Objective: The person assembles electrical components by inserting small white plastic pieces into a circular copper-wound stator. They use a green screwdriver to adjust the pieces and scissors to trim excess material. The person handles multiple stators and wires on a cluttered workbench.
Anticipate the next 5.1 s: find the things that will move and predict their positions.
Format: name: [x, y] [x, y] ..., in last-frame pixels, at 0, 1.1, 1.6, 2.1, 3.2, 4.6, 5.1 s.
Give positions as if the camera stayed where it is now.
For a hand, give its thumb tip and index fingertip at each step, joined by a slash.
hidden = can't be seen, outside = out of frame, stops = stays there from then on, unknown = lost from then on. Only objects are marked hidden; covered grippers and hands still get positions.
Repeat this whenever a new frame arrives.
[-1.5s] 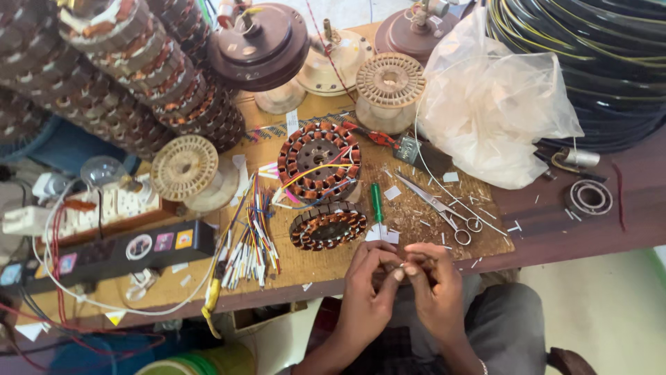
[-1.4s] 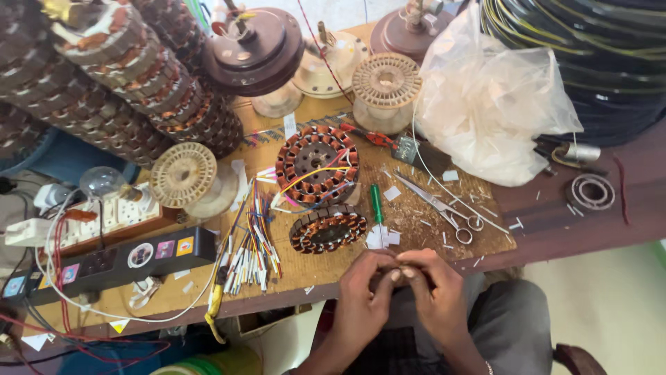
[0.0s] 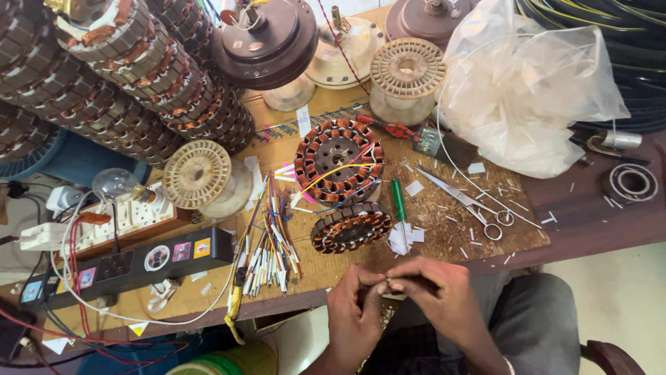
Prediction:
small copper-wound stator: [351, 229] [351, 229] [351, 229] [361, 224] [355, 253] [348, 246] [344, 241]
small white plastic piece: [387, 278] [406, 322] [425, 267] [387, 232] [367, 279] [359, 249] [357, 243]
left hand: [383, 283]/[379, 282] [394, 330]/[390, 309] [371, 277]/[359, 257] [360, 238]/[342, 214] [352, 265]/[353, 233] [354, 258]/[350, 228] [351, 248]/[344, 223]
right hand: [397, 281]/[395, 273] [418, 314]/[420, 312] [430, 267]/[436, 260] [389, 228]/[401, 225] [365, 275]/[381, 273] [367, 244]/[364, 239] [370, 246]/[367, 236]

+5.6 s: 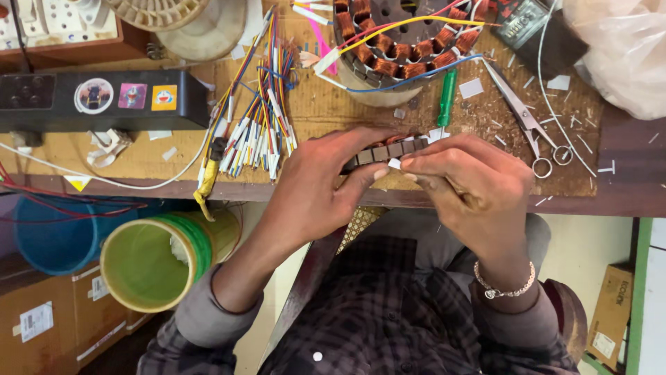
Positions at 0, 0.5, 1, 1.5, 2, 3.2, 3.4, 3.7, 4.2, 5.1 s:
small copper-wound stator: [383, 153] [395, 147] [400, 148] [391, 161] [385, 181] [383, 180] [381, 179] [382, 175] [392, 165] [410, 160]
small white plastic piece: [394, 164] [396, 159] [398, 158] [394, 174] [388, 197] [390, 206] [391, 205] [387, 185] hidden hidden
left hand: [383, 171]/[389, 133] [390, 170]/[390, 132] [396, 171]/[385, 138] [381, 187]/[380, 151] [391, 207]/[376, 154] [393, 209]/[377, 180] [394, 206]/[380, 180] [390, 200]/[375, 171] [380, 183]/[382, 136] [398, 172]/[432, 130]
right hand: [414, 164]/[415, 160] [419, 176]/[409, 160] [412, 167]/[407, 157] [397, 177]/[403, 149] [394, 205]/[403, 164] [391, 208]/[400, 177] [393, 209]/[401, 179] [391, 199]/[399, 170] [403, 189]/[426, 167] [445, 154]/[440, 166]

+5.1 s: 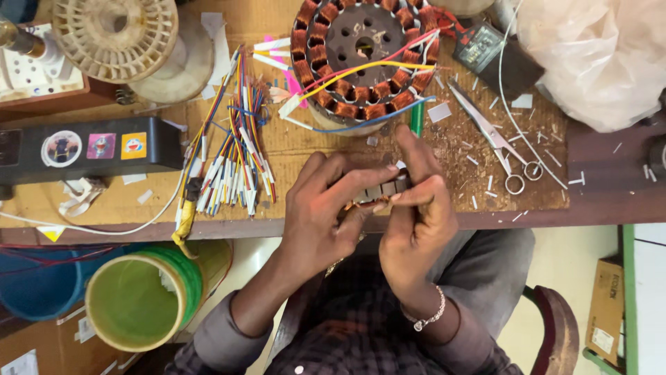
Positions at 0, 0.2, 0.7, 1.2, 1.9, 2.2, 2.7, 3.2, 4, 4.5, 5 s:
small copper-wound stator: [375, 193] [377, 186] [364, 165] [352, 156] [332, 149] stops
steel scissors: [496, 141] [496, 141] [496, 141] [496, 141] [496, 141] [496, 141] [496, 141] [496, 141] [495, 202] [454, 257] [444, 253]
small white plastic piece: [427, 169] [427, 169] [427, 169] [427, 169] [425, 171] [425, 162] [433, 235] [430, 301] [462, 246] [469, 217] [458, 217]
left hand: [364, 204]/[391, 166] [370, 198]/[391, 162] [378, 185]/[328, 143] [345, 166]/[277, 94] [382, 247]/[359, 222] [416, 257]/[420, 252] [418, 286]/[418, 255] [445, 306]/[448, 301] [468, 248]/[477, 225] [489, 214]/[488, 209] [477, 215]/[476, 212]
right hand: [409, 184]/[404, 198] [413, 182]/[407, 196] [424, 212]/[415, 214] [506, 215]/[494, 213] [431, 183]/[437, 166] [435, 181]/[447, 158] [449, 252]/[454, 248] [545, 247]/[555, 240] [515, 255]/[537, 212] [452, 325]/[440, 271] [456, 315]/[434, 274]

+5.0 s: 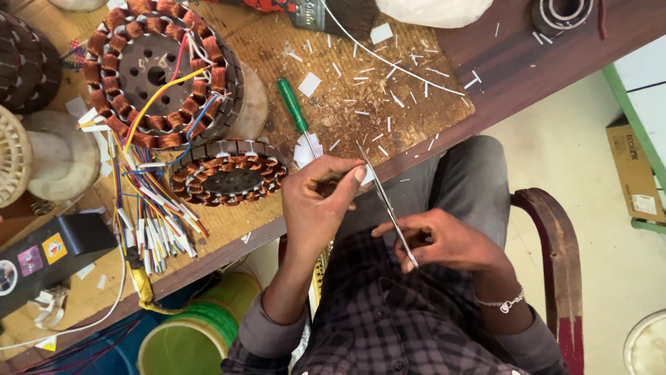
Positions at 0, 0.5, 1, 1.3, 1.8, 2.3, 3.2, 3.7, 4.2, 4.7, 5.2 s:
steel scissors: [389, 208] [388, 209] [386, 209] [385, 209] [387, 209] [389, 209] [493, 161] [391, 218] [388, 214] [407, 187] [347, 105]
small white plastic piece: [365, 175] [365, 175] [364, 174] [364, 173] [365, 172] [365, 175] [404, 191] [369, 175] [366, 172] [331, 180] [336, 218]
left hand: [358, 169]/[361, 166] [358, 169]/[361, 166] [357, 167]/[361, 167] [358, 167]/[360, 168] [357, 165]/[359, 167] [357, 168]/[359, 172] [393, 193]/[399, 178] [359, 174]/[362, 166] [358, 167]/[363, 165] [325, 187]/[326, 164] [328, 220]/[332, 210]
right hand: [400, 263]/[377, 234] [397, 263]/[374, 233] [391, 266]/[371, 235] [394, 267]/[372, 236] [394, 266]/[383, 251] [406, 257]/[388, 244] [413, 187]/[422, 170] [399, 279]/[375, 240] [395, 277]/[378, 244] [432, 224]/[430, 177] [388, 117]/[383, 94]

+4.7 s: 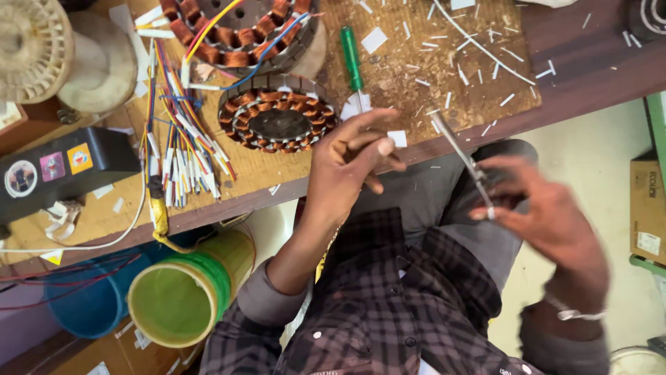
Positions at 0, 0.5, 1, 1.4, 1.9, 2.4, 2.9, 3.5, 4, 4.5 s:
steel scissors: [470, 167] [456, 54] [471, 53] stops
small white plastic piece: [396, 139] [393, 178] [411, 183] [417, 201] [437, 211] [407, 191] [441, 187] [425, 197] [389, 190] [395, 188]
left hand: [388, 144]/[394, 120] [383, 179]/[387, 171] [405, 182]/[408, 177] [413, 198]/[418, 190] [427, 219]/[428, 207] [397, 199]/[395, 194] [443, 194]/[438, 185] [421, 201]/[428, 187] [383, 201]/[375, 197] [383, 206]/[378, 199]
right hand: [478, 212]/[488, 164] [479, 84]/[482, 56] [419, 189]/[423, 173] [431, 217]/[430, 202] [440, 223]/[450, 215] [416, 194]/[422, 178] [447, 185]/[450, 181] [427, 194]/[438, 171] [396, 190]/[395, 175] [402, 189]/[402, 175]

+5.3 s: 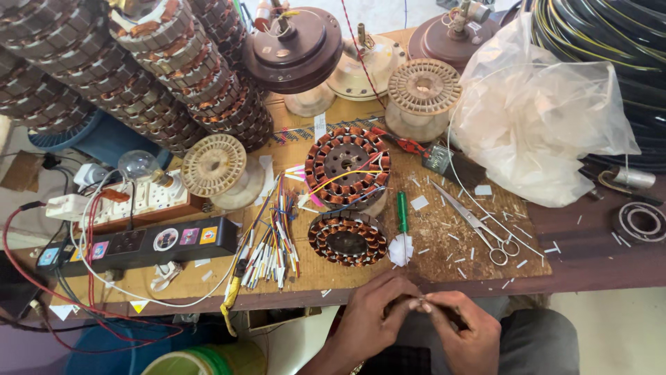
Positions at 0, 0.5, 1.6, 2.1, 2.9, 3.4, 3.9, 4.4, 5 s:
small white plastic piece: [421, 300] [429, 315] [425, 291] [420, 298] [426, 328] [428, 319] [427, 317] [444, 300] [389, 289]
left hand: [414, 303]/[412, 297] [426, 314]/[427, 313] [418, 295]/[418, 288] [411, 300]/[410, 295] [418, 332]/[415, 313] [418, 325]/[420, 302] [419, 317]/[419, 310] [340, 236]/[322, 213] [334, 251]/[305, 220]
right hand: [428, 307]/[431, 297] [432, 318]/[439, 311] [433, 289]/[434, 283] [422, 305]/[424, 296] [434, 324]/[432, 322] [437, 319]/[434, 317] [433, 319]/[432, 321] [442, 296]/[447, 293] [392, 287]/[400, 286]

